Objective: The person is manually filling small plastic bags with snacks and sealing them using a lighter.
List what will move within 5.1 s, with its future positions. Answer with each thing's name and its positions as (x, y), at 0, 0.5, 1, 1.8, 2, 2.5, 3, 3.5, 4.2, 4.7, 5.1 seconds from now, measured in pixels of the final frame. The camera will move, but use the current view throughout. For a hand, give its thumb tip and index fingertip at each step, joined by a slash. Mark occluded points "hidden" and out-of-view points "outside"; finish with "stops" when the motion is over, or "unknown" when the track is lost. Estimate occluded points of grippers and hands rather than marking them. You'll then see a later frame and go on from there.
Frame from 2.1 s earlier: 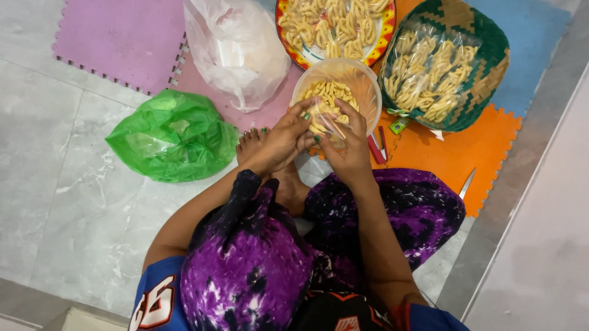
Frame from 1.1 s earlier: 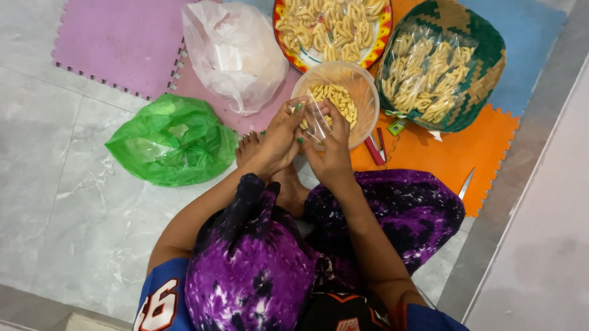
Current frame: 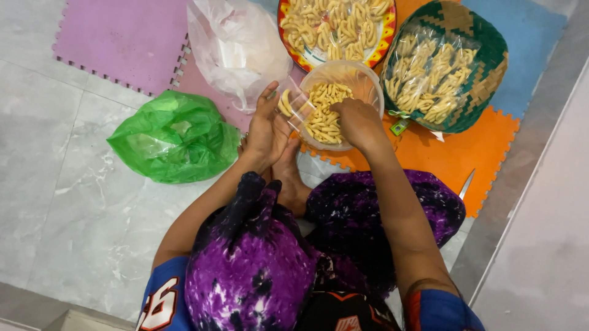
small clear plastic bag: (294, 103) (296, 103) (296, 102) (298, 97) (303, 100) (308, 100) (309, 101) (310, 109) (310, 109) (301, 105) (296, 106)
yellow snack stick: hidden hidden (340, 107) (320, 111) (321, 111) (311, 101) (311, 96) (309, 101) (301, 101) (295, 100) (292, 100)
left hand: (273, 96)/(273, 85) (275, 96)/(273, 84) (276, 96)/(273, 84) (298, 104)/(277, 78) (303, 108)/(281, 78) (309, 113)/(288, 79) (310, 112)/(292, 82) (300, 103)/(300, 86) (301, 103)/(305, 94) (286, 98)/(291, 89) (274, 94)/(286, 87)
right hand: (341, 119)/(330, 113) (336, 125)/(332, 118) (349, 112)/(341, 104) (327, 122)/(327, 112) (326, 121)/(329, 113) (324, 121)/(319, 107) (320, 126)/(318, 102) (324, 130)/(317, 108) (325, 135)/(314, 110) (394, 108)/(384, 90) (359, 104)/(350, 92)

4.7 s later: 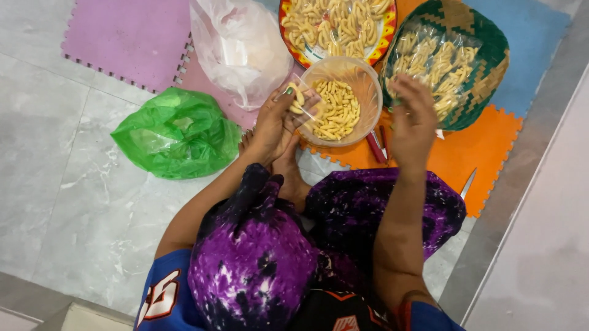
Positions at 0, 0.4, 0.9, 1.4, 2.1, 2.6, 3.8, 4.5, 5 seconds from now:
small clear plastic bag: (304, 99) (299, 100) (298, 102) (298, 103) (295, 98) (300, 98) (307, 102) (308, 103) (313, 107)
yellow snack stick: hidden hidden hidden hidden (346, 99) (331, 115) (317, 112) (324, 116) (315, 125)
left hand: (289, 92)/(295, 84) (277, 88)/(289, 81) (272, 90)/(287, 81) (273, 92)/(287, 83) (271, 91)/(285, 85) (281, 92)/(284, 85) (300, 103)/(294, 83) (293, 97)/(293, 80) (299, 98)/(297, 77)
right hand: (397, 102)/(387, 84) (362, 98)/(353, 86) (337, 121)/(332, 117) (335, 126)/(330, 117) (356, 109)/(344, 94) (342, 113)/(345, 89) (326, 116)/(328, 110) (333, 124)/(335, 121) (320, 126)/(323, 123)

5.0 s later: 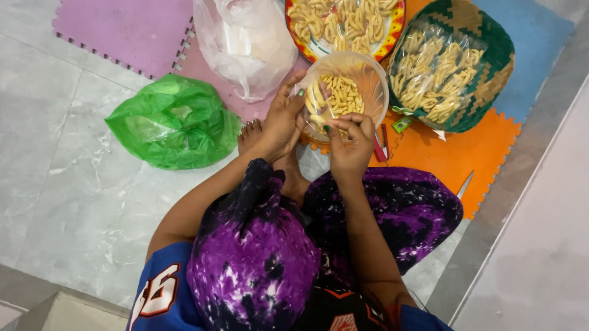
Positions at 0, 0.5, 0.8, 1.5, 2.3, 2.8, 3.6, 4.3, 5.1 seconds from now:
small clear plastic bag: (318, 103) (320, 95) (321, 93) (323, 93) (324, 98) (327, 101) (325, 103) (327, 108) (335, 102)
yellow snack stick: (319, 121) (327, 110) (327, 106) (328, 104) hidden hidden hidden hidden hidden
left hand: (302, 93)/(302, 71) (316, 104)/(309, 73) (316, 107)/(307, 69) (326, 117)/(319, 76) (311, 95)/(318, 90) (319, 99)/(322, 72) (312, 95)/(316, 76) (322, 102)/(321, 75) (331, 128)/(332, 77)
right hand: (324, 123)/(328, 119) (333, 117)/(336, 115) (335, 115)/(336, 113) (332, 113)/(334, 104) (329, 121)/(328, 114) (330, 120)/(330, 121) (323, 137)/(322, 122) (316, 134)/(323, 114) (318, 135)/(329, 112)

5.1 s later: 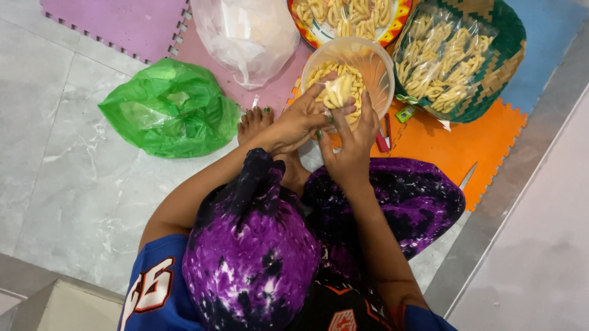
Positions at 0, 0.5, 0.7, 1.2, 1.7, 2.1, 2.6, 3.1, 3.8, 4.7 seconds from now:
small clear plastic bag: (337, 95) (339, 97) (346, 98) (335, 105) (330, 101) (330, 102) (329, 103) (330, 103) (339, 104) (345, 104)
left hand: (333, 122)/(334, 68) (334, 132)/(343, 93) (328, 109)/(339, 72) (323, 89)/(339, 74) (313, 84)/(332, 74) (316, 85)/(335, 77) (314, 85)/(332, 77) (314, 85)/(332, 78) (320, 97)/(331, 92) (323, 101)/(332, 97)
right hand: (318, 128)/(331, 104) (337, 119)/(328, 102) (343, 122)/(339, 106) (321, 125)/(320, 107) (327, 128)/(329, 109) (328, 128)/(334, 103) (327, 129)/(325, 108) (330, 126)/(336, 101) (335, 119)/(341, 116) (344, 114)/(350, 103)

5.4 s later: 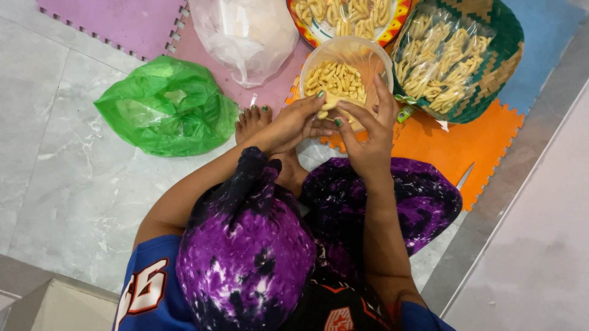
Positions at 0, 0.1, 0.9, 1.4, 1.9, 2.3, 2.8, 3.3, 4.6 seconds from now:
small clear plastic bag: (337, 107) (337, 107) (334, 108) (333, 107) (327, 100) (313, 87) (312, 89) (314, 89) (326, 89)
left hand: (322, 96)/(335, 99) (321, 96)/(333, 98) (325, 97)/(334, 98) (318, 90)/(331, 91) (308, 85)/(317, 74) (291, 74)/(302, 64) (288, 73)/(300, 65) (292, 74)/(302, 67) (309, 101)/(308, 56)
right hand: (338, 115)/(337, 102) (337, 115)/(335, 102) (332, 118)/(336, 99) (333, 121)/(340, 101) (351, 114)/(352, 106) (404, 74)/(407, 57) (355, 86)/(344, 85) (348, 79)/(346, 82) (361, 89)/(356, 86)

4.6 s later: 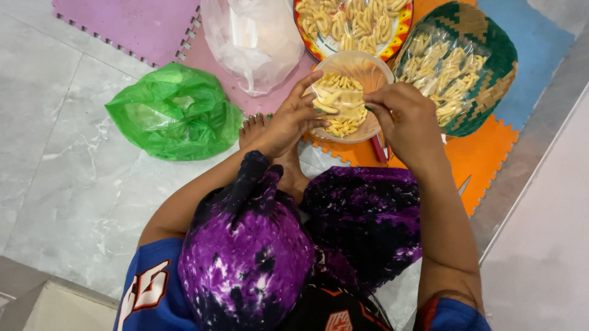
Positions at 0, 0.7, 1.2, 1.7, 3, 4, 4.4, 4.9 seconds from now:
yellow snack stick: (356, 98) (349, 111) (347, 110) (339, 108) hidden hidden hidden hidden
left hand: (319, 112)/(319, 70) (323, 109)/(325, 72) (326, 108)/(328, 73) (327, 107)/(327, 71) (306, 96)/(306, 68) (305, 92)/(310, 68) stops
right hand: (370, 102)/(365, 99) (360, 115)/(361, 116) (352, 120)/(349, 118) (357, 129)/(344, 110) (440, 100)/(437, 85) (357, 110)/(352, 101) (348, 110)/(340, 92) (350, 110)/(344, 91)

